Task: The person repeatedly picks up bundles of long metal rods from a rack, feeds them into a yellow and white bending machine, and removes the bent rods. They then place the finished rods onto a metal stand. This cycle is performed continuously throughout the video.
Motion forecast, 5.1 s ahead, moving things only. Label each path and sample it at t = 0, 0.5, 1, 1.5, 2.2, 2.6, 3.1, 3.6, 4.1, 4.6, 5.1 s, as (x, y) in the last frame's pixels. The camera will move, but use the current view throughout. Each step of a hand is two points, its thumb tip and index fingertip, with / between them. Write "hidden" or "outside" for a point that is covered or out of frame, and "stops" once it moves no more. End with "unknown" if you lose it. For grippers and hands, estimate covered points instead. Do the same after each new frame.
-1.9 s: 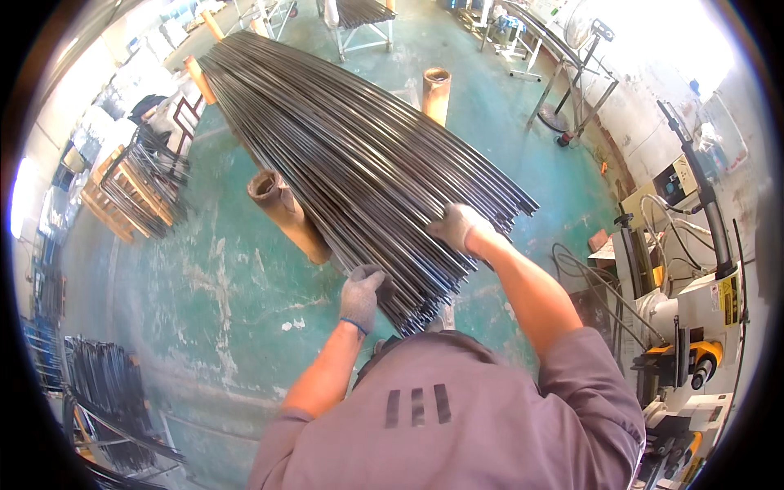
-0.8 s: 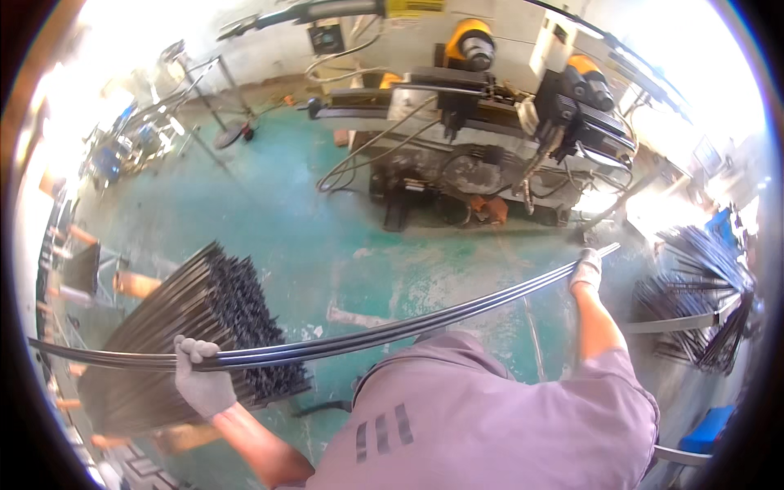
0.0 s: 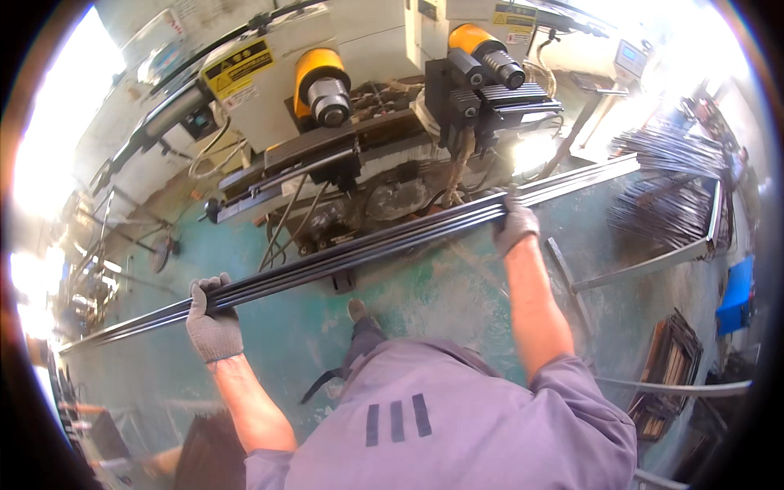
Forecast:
bundle of long dark metal rods: (361, 250) (359, 143) (390, 125) (381, 134) (320, 156) (300, 178) (305, 190) (344, 194) (407, 183) stops
left hand: (194, 288)/(200, 282) (197, 204)/(208, 196) (222, 187)/(230, 181) (208, 201)/(214, 196) (186, 209)/(197, 201) (135, 258)/(140, 252) (125, 268)/(125, 269) (118, 272)/(124, 270) (190, 282)/(201, 286) (311, 248)/(317, 251) (320, 209)/(325, 209)
right hand: (511, 187)/(497, 190) (429, 109)/(423, 116) (430, 102)/(432, 114) (443, 104)/(448, 113) (455, 106)/(448, 113) (486, 184)/(479, 192) (501, 251)/(495, 262) (484, 246)/(482, 258) (472, 258)/(469, 267) (480, 213)/(479, 220) (471, 222)/(471, 230)

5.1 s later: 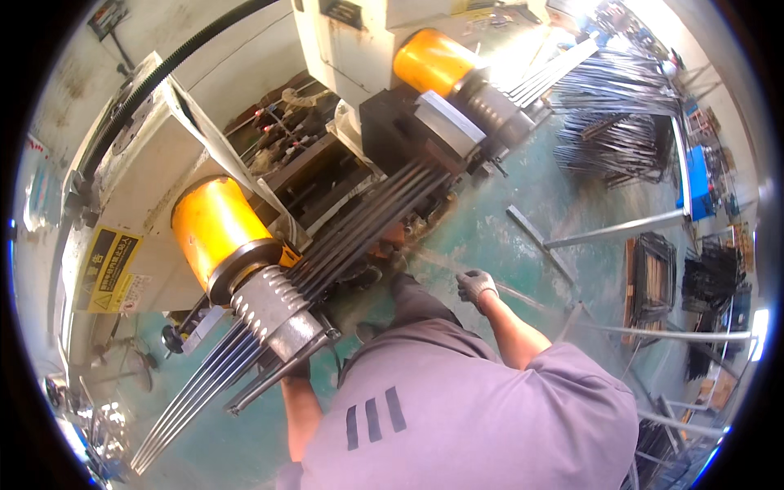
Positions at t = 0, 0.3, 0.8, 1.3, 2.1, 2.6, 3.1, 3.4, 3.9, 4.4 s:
bundle of long dark metal rods: (361, 225) (361, 225) (325, 204) (328, 210) (331, 216) (327, 220) (327, 219) (326, 219) (325, 222) (332, 232)
left hand: (291, 327)/(294, 320) (280, 355)/(271, 344) (196, 395)/(195, 381) (117, 423)/(109, 407) unknown
right hand: (457, 274)/(457, 279) (433, 232)/(424, 230) (396, 152)/(385, 161) (390, 153)/(381, 163) (388, 156)/(383, 165) (388, 157)/(381, 165) (386, 157)/(381, 165) (385, 157)/(379, 165) (383, 160)/(375, 168) (385, 170)/(374, 177)

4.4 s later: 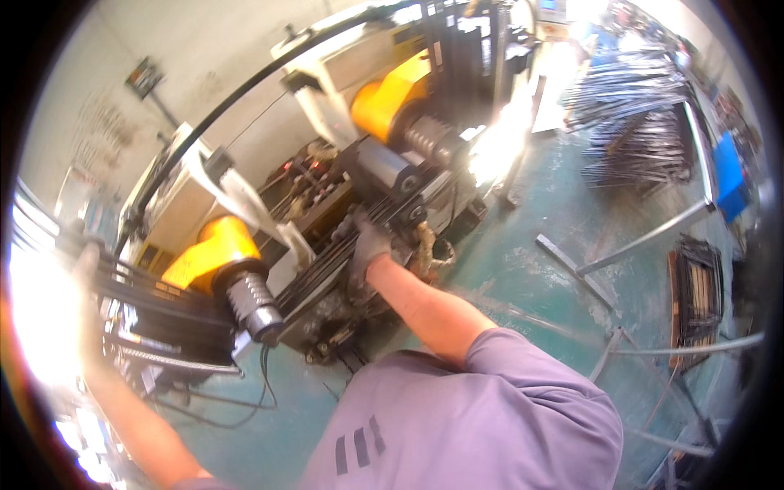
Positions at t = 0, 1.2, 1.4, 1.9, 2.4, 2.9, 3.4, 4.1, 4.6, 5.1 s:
bundle of long dark metal rods: (328, 265) (334, 280) (357, 336) (427, 403) (424, 444) outside hidden hidden hidden hidden
left hand: (88, 248)/(78, 222) (70, 352)/(73, 336) (75, 407)/(79, 387) unknown
right hand: (357, 208)/(349, 215) (368, 212)/(363, 223) (405, 219)/(397, 234) (373, 279)/(372, 296) (342, 469)/(358, 472) unknown

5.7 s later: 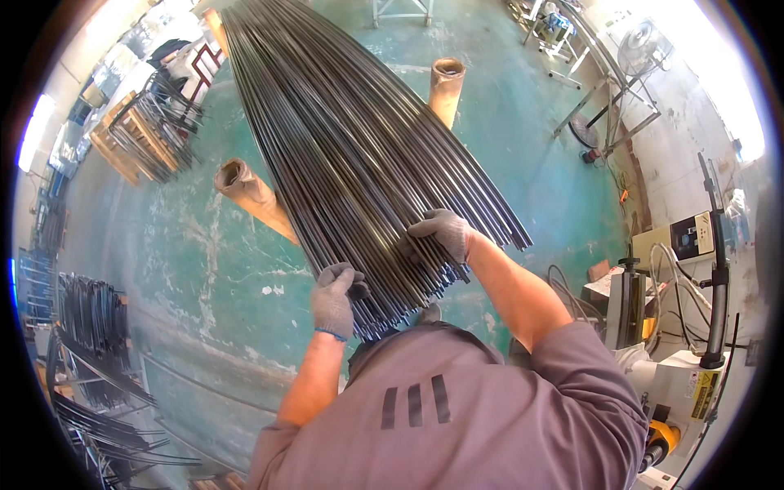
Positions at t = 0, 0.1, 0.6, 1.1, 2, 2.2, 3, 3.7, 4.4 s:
bundle of long dark metal rods: (355, 159) (357, 153) (366, 168) (391, 238) (590, 473) (598, 470) (631, 467) (628, 473) (622, 438)
left hand: (348, 271)/(351, 268) (358, 265)/(361, 262) (391, 192)/(401, 199) (418, 239)/(422, 247) (646, 414)/(651, 410) (668, 372)/(670, 368) (664, 293)/(662, 301) (662, 337)/(661, 343) (660, 354)/(657, 362)
right hand: (414, 230)/(411, 229) (416, 231)/(424, 226) (478, 355)/(494, 350) (511, 446)/(514, 450) outside outside outside/(606, 487) (613, 485)/(609, 483) (601, 485)/(603, 480)

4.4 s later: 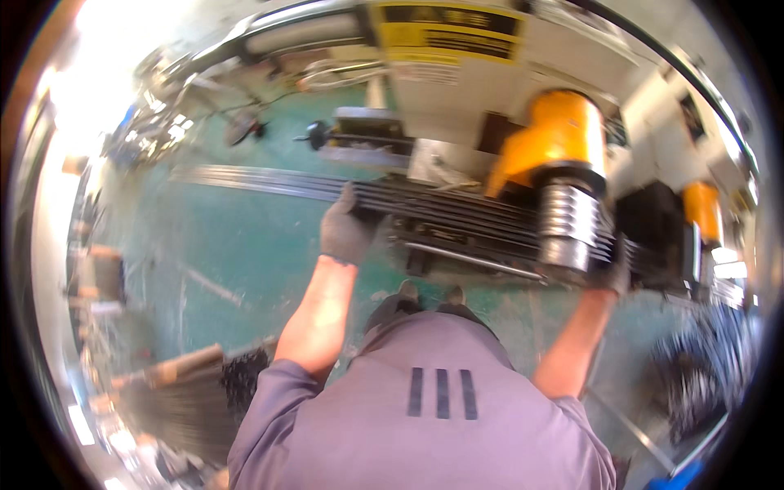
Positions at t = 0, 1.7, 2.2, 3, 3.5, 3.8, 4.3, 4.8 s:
bundle of long dark metal rods: (521, 223) (215, 176) (428, 207) (621, 243) (621, 243) (621, 243) (616, 239) (651, 266)
left hand: (344, 185)/(367, 180) (181, 174)/(186, 170) (175, 175)/(187, 170) (422, 251)/(421, 245) (438, 246)/(440, 234) (409, 238)/(407, 226) (345, 190)/(344, 170) (235, 105)/(253, 92)
right hand: (618, 235)/(610, 229) (505, 367)/(511, 359) (516, 345)/(507, 349) (559, 295)/(555, 300) (559, 322)/(553, 326) (628, 280)/(619, 272) (651, 225)/(645, 219) (650, 224)/(644, 219)

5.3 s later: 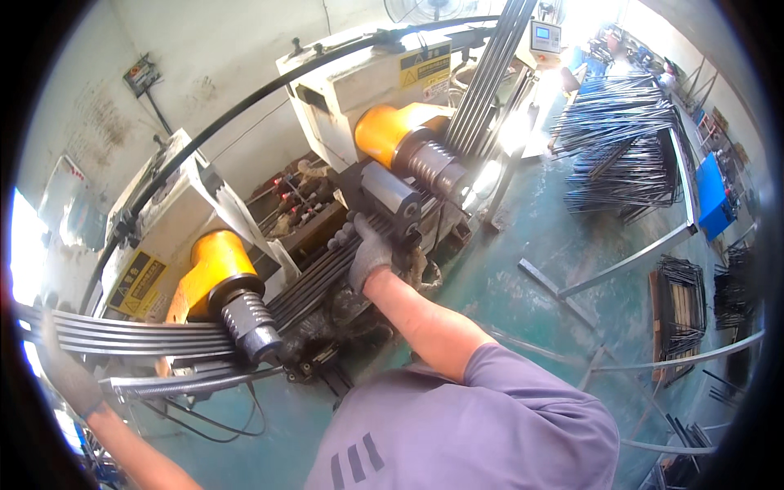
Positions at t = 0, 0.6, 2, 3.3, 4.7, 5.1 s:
bundle of long dark metal rods: (321, 276) (322, 279) (311, 279) (329, 273) outside (679, 472)
left hand: (42, 309)/(48, 293) (79, 211)/(81, 202) (51, 194)/(46, 188) (100, 261)/(112, 255) unknown
right hand: (358, 215)/(352, 218) (356, 214)/(347, 216) (361, 214)/(351, 217) (355, 240)/(348, 241) (325, 437)/(335, 442) outside

